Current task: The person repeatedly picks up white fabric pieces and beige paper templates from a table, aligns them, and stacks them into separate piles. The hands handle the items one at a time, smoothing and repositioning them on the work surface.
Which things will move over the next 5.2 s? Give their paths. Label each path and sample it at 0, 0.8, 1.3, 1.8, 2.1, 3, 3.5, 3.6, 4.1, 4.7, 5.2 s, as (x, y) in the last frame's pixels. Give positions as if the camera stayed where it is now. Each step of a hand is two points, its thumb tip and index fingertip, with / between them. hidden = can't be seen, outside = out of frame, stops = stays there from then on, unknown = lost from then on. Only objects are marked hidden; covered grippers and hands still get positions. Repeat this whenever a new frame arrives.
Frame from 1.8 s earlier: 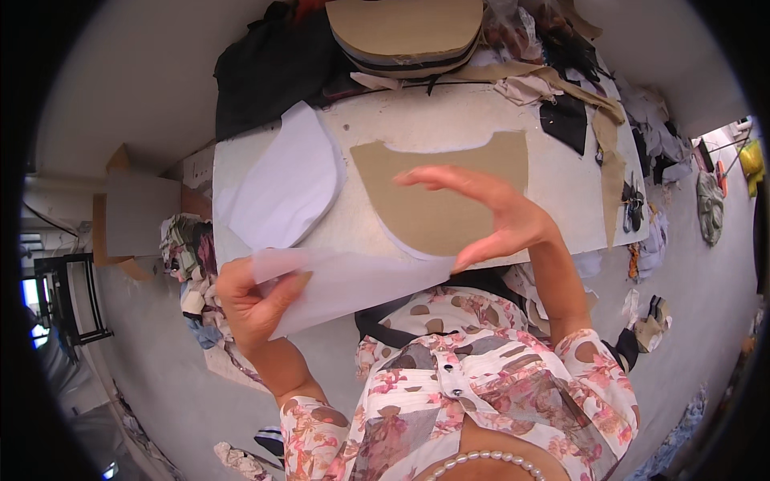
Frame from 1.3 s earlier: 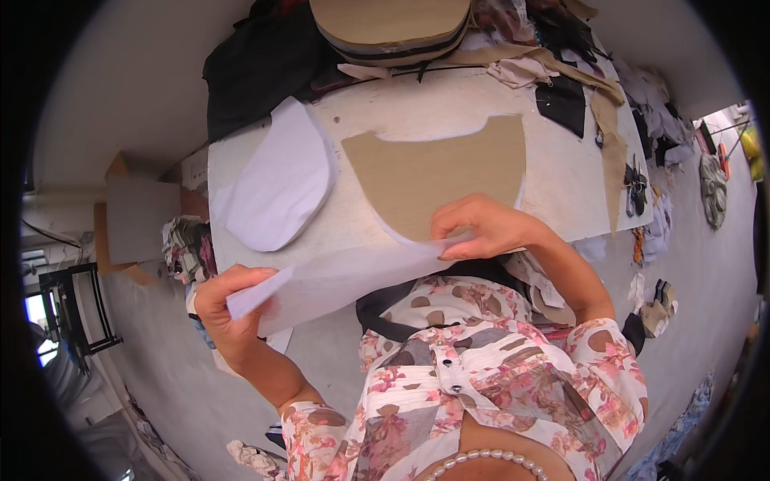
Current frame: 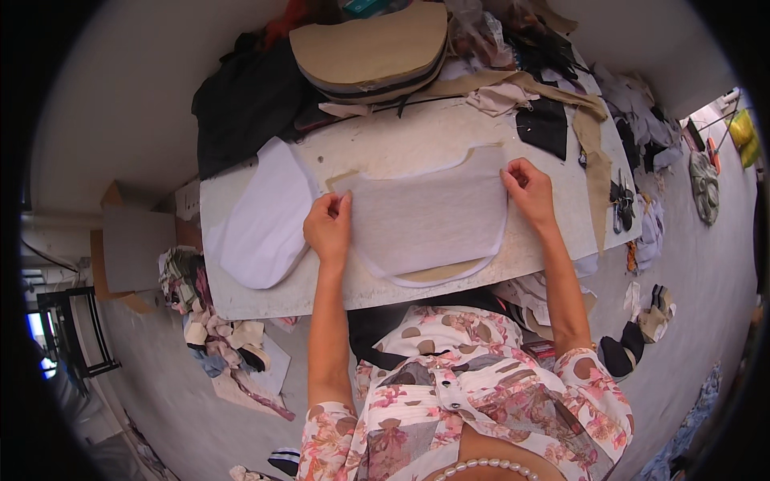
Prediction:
beige template piece: (371, 51) (371, 51) (371, 51) (371, 51) (371, 51) (368, 45) (371, 42) (372, 41) (377, 61) (384, 58) (370, 117)
left hand: (346, 197)/(338, 201) (354, 201)/(337, 180) (402, 229)/(384, 190) (346, 194)/(329, 173) (339, 189)/(327, 171) (327, 134)/(325, 127) (333, 145)/(332, 139) (335, 145)/(334, 138) (333, 148)/(329, 139) (309, 131)/(320, 126) (316, 116)/(313, 106)
right hand: (503, 173)/(507, 174) (491, 172)/(504, 143) (453, 217)/(452, 175) (376, 105)/(359, 71) (362, 99)/(343, 66) (362, 98)/(335, 75) (367, 97)/(337, 79) (365, 93)/(336, 76) (389, 119)/(363, 103) (350, 89)/(353, 89) (334, 118)/(313, 107)

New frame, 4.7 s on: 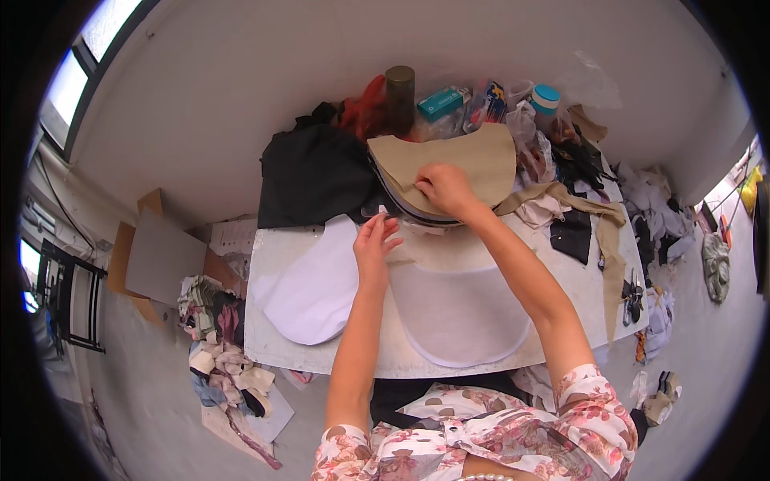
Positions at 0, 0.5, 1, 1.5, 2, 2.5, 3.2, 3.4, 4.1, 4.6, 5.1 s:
beige template piece: (451, 166) (440, 220) (448, 231) (472, 294) (475, 333) (462, 317) (464, 315) (465, 316) (455, 316) stops
left hand: (377, 217)/(385, 214) (392, 207)/(390, 198) (340, 217)/(339, 221) (345, 259)/(354, 245) (364, 298)/(374, 288) (392, 272)/(391, 280) (396, 270)/(383, 273) (395, 274)/(374, 264) (430, 300)/(415, 270) (262, 345)/(264, 336) (290, 313)/(273, 300)
right hand: (417, 186)/(419, 187) (407, 213)/(392, 200) (510, 207)/(510, 194) (560, 236)/(543, 232) (554, 277)/(538, 277) (517, 268)/(523, 272) (514, 261)/(525, 259) (523, 260)/(537, 248) (492, 281)/(498, 254) (312, 315)/(313, 308) (325, 281)/(327, 284)

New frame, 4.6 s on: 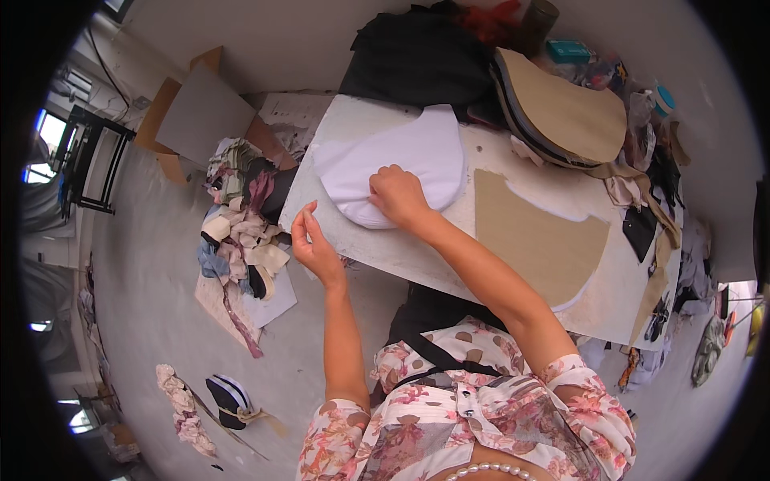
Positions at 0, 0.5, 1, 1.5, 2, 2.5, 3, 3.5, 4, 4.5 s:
white fabric piece: (395, 168) (390, 171) (546, 137) (468, 254) (455, 283) (522, 274) (523, 252) (529, 253) (536, 257) (536, 257)
left hand: (309, 213)/(313, 203) (344, 190)/(330, 171) (339, 190)/(323, 173) (429, 237)/(446, 216) (422, 268)/(424, 265) (465, 211)/(464, 214) (472, 192)/(463, 192) (472, 190)/(463, 193) (504, 226)/(505, 189) (506, 220)/(502, 182)
right hand: (373, 196)/(378, 190) (405, 164)/(404, 169) (592, 119)/(577, 113) (469, 292)/(472, 285) (524, 279)/(520, 262) (591, 266)/(595, 252) (586, 245)/(596, 231) (586, 242)/(601, 225) (562, 251)/(585, 218) (574, 180)/(586, 173)

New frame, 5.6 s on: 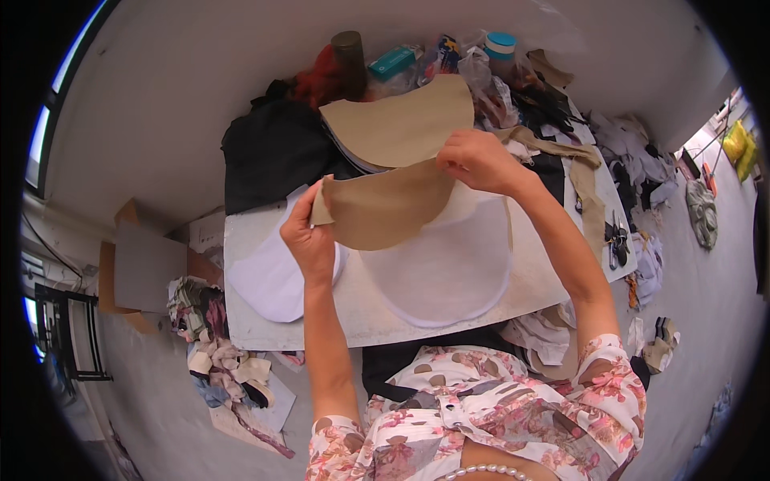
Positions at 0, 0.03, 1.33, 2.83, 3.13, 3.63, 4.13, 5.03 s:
beige template piece: (385, 207) (386, 209) (438, 262) stops
left hand: (332, 191)/(328, 176) (325, 194)/(322, 179) (312, 246)/(319, 232) (365, 236)/(355, 240) (361, 239)/(342, 227) (416, 264)/(399, 231) (398, 275)/(382, 251) (265, 291)/(249, 282)
right hand: (452, 171)/(435, 156) (459, 171)/(443, 154) (540, 204)/(525, 197) (497, 213)/(505, 211) (502, 212)/(511, 198) (461, 268)/(465, 226) (375, 248)/(374, 239) (288, 271)/(291, 270)

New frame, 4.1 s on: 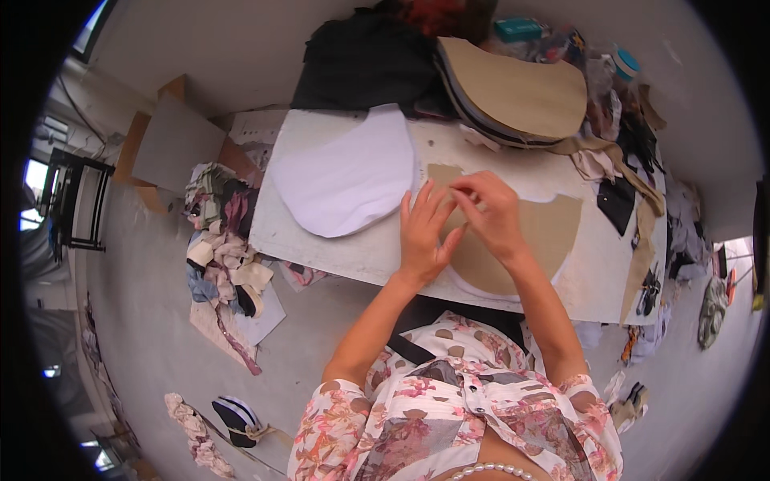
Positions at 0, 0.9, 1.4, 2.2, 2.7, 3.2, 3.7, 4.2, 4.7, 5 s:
white fabric piece: (349, 178) (342, 177) (485, 114) (415, 261) (473, 281) (498, 251) (497, 241) stops
left hand: (463, 231)/(456, 200) (306, 200)/(291, 185) (308, 204)/(290, 187) (382, 240)/(384, 229) (385, 256)/(386, 251) (432, 196)/(429, 201) (434, 186)/(425, 185) (437, 186)/(420, 169) (471, 230)/(469, 188) (466, 209)/(461, 173)
right hand: (454, 194)/(457, 186) (341, 186)/(344, 186) (505, 94)/(491, 100) (414, 237)/(405, 203) (561, 283)/(575, 267) (570, 235)/(576, 220) (561, 225)/(575, 203) (568, 219)/(590, 200) (527, 237)/(543, 204) (518, 132)/(529, 126)

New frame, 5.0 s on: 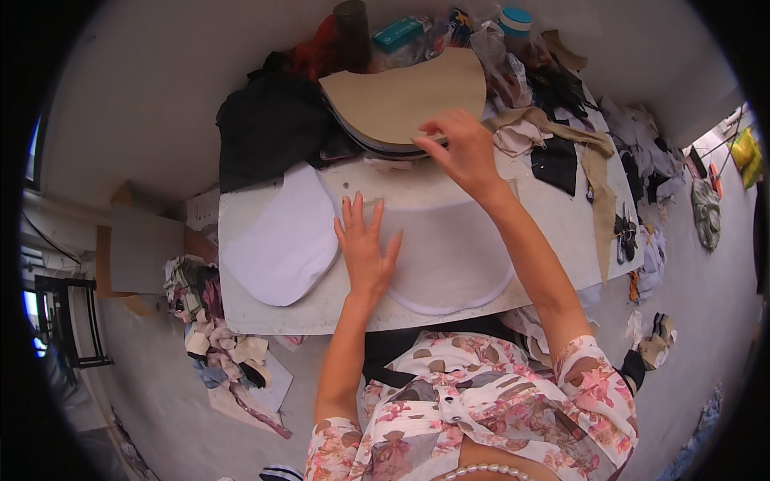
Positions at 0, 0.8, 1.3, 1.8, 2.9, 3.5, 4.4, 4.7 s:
beige template piece: (405, 101) (394, 181) (411, 178) (442, 250) stops
left hand: (400, 235)/(382, 204) (359, 153)/(359, 149) (313, 188)/(308, 175) (318, 228)/(329, 214) (368, 216)/(356, 224) (377, 223)/(352, 200) (303, 297)/(300, 283) (237, 311)/(241, 300)
right hand: (420, 143)/(429, 132) (391, 162)/(362, 133) (501, 150)/(502, 135) (553, 185)/(535, 176) (508, 199)/(518, 202) (500, 204)/(517, 174) (295, 263)/(299, 252) (286, 269)/(288, 264)

